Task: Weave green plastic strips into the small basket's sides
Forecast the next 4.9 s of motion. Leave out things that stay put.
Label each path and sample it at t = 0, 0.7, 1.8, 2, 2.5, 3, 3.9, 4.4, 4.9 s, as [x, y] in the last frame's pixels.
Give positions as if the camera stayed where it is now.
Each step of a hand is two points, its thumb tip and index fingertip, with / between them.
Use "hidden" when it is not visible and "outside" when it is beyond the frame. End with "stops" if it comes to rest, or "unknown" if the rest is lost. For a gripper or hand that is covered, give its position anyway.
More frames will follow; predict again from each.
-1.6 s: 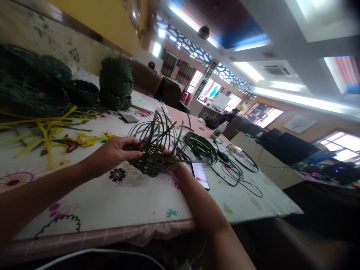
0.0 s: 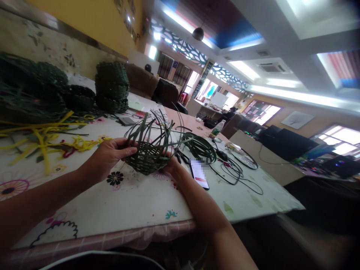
long green plastic strip: [183, 142] [182, 138] [179, 148] [180, 150] [182, 154] [181, 163] [181, 160] stops
left hand: [140, 151]/[138, 145] [141, 149]/[135, 148] [141, 151]/[132, 131] [142, 153]/[134, 134] [143, 156]/[137, 139] [134, 146]/[135, 136] [133, 146]/[138, 146] [132, 145]/[140, 146] [138, 151]/[139, 145]

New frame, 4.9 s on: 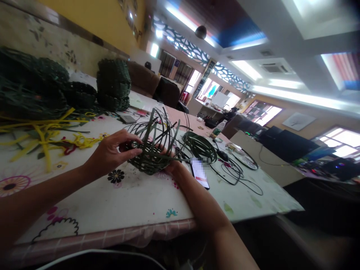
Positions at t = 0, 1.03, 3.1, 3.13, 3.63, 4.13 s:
long green plastic strip: [183, 158] [182, 155] [254, 139] [254, 139] [237, 126] [253, 155]
left hand: [140, 149]/[140, 144] [140, 147]/[139, 147] [141, 141]/[136, 157] [141, 140]/[136, 157] [139, 139]/[134, 164] [141, 157]/[135, 161]

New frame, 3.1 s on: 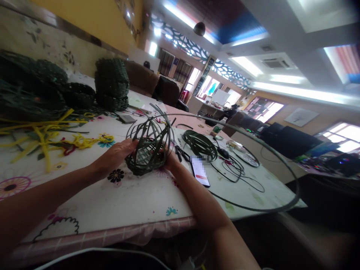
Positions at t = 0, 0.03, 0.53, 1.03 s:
long green plastic strip: [253, 136] [253, 135] [236, 122] [253, 152]
left hand: [139, 140]/[135, 156] [139, 139]/[135, 157] [137, 138]/[133, 163] [140, 156]/[134, 161]

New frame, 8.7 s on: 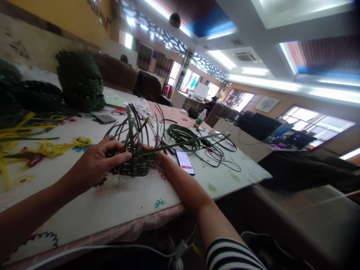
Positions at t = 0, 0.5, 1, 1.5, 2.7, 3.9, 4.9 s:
small unfinished green woven basket: [133, 158] [132, 157] [126, 148] [129, 151] [129, 151] [128, 151] [129, 146]
long green plastic strip: [188, 142] [180, 143] [167, 127] [169, 137] [169, 138] [166, 138] [163, 135]
left hand: [131, 153]/[123, 159] [126, 152]/[120, 157] [121, 145]/[117, 147] [122, 149]/[130, 142] [125, 151]/[127, 139] [125, 150]/[124, 141] [106, 137]/[107, 137]
right hand: [139, 141]/[135, 145] [145, 134]/[135, 143] [151, 137]/[149, 142] [143, 143]/[143, 148] [144, 144]/[143, 150] [134, 151]/[133, 148] [148, 144]/[149, 143]

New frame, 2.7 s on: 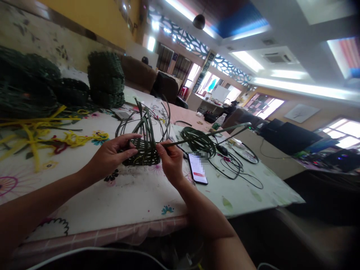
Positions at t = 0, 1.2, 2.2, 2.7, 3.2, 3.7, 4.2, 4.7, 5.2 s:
small unfinished green woven basket: [142, 150] [141, 150] [142, 145] [144, 145] [144, 147] [142, 145] [139, 146] [136, 148] [135, 148]
long green plastic strip: [184, 141] [181, 140] [179, 137] [179, 135] [180, 137] [178, 132] [168, 127] [170, 137] [168, 138]
left hand: [139, 150]/[142, 137] [138, 149]/[138, 139] [122, 133]/[123, 133] [129, 142]/[130, 143] [131, 146]/[130, 147] [127, 143]/[126, 146] [130, 144]/[128, 146] [129, 145]/[129, 148] [132, 142]/[131, 144]
right hand: [157, 144]/[156, 150] [147, 150]/[146, 147] [162, 144]/[162, 144] [162, 144]/[163, 143] [161, 145]/[163, 145] [163, 141]/[161, 137] [152, 152]/[144, 141] [138, 161]/[134, 150] [137, 163]/[129, 157]

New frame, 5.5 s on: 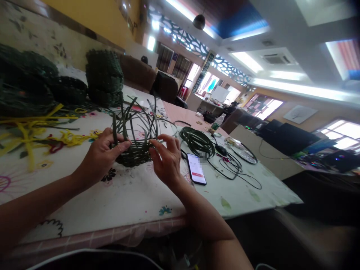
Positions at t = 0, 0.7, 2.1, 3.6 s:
left hand: [129, 142]/[126, 144] [134, 146]/[133, 150] [131, 145]/[124, 150] [135, 147]/[133, 150]
right hand: [153, 147]/[149, 142] [142, 151]/[141, 156] [148, 146]/[149, 148] [138, 158]/[143, 162]

